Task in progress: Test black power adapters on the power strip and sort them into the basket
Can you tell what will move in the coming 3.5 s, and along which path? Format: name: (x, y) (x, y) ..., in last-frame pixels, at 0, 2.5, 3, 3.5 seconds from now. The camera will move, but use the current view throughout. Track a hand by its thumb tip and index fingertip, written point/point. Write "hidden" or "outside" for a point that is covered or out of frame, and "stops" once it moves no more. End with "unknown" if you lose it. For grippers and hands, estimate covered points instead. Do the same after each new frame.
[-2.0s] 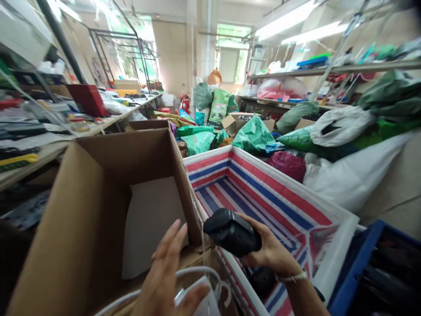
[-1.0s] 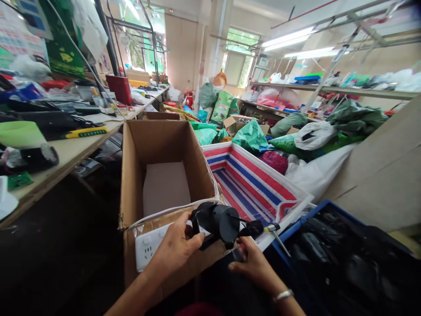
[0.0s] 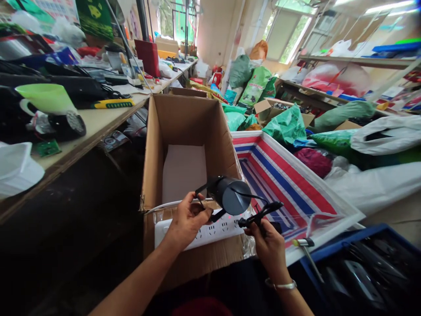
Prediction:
black cylindrical device with bracket and cord: (230, 195) (227, 187) (258, 223) (271, 252)
left hand: (215, 206)/(203, 201) (214, 214)/(217, 209) (228, 244)/(240, 235) (285, 283)/(279, 261)

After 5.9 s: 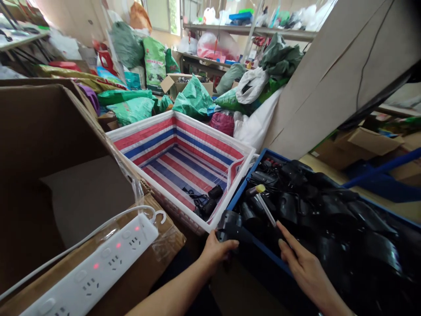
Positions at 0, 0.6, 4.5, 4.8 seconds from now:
black cylindrical device with bracket and cord: hidden hidden (193, 187) (157, 190)
small metal-handled mallet: (265, 206) (231, 207) (226, 209) (226, 209)
right hand: (281, 243)/(278, 223) (249, 229)/(246, 218) (189, 179)/(197, 179) (154, 141)/(177, 154)

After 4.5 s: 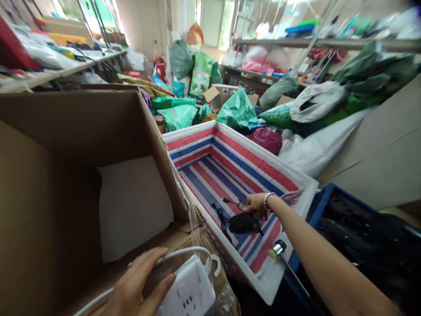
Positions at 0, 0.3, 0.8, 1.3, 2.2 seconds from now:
black cylindrical device with bracket and cord: (245, 223) (276, 287) hidden outside outside
right hand: (239, 210)/(250, 213) (299, 208)/(304, 220) unknown

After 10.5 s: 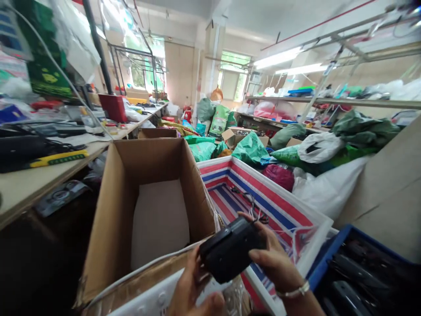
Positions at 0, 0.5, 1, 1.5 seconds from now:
black cylindrical device with bracket and cord: (232, 249) (215, 285) (208, 289) (162, 288)
white basket with striped lining: (263, 211) (263, 211) (263, 211) (256, 216)
left hand: (208, 288)/(199, 247) (205, 315)/(195, 296) outside/(173, 298) outside/(134, 304)
right hand: (256, 250)/(245, 213) outside/(233, 254) outside/(254, 287) (304, 222)/(311, 219)

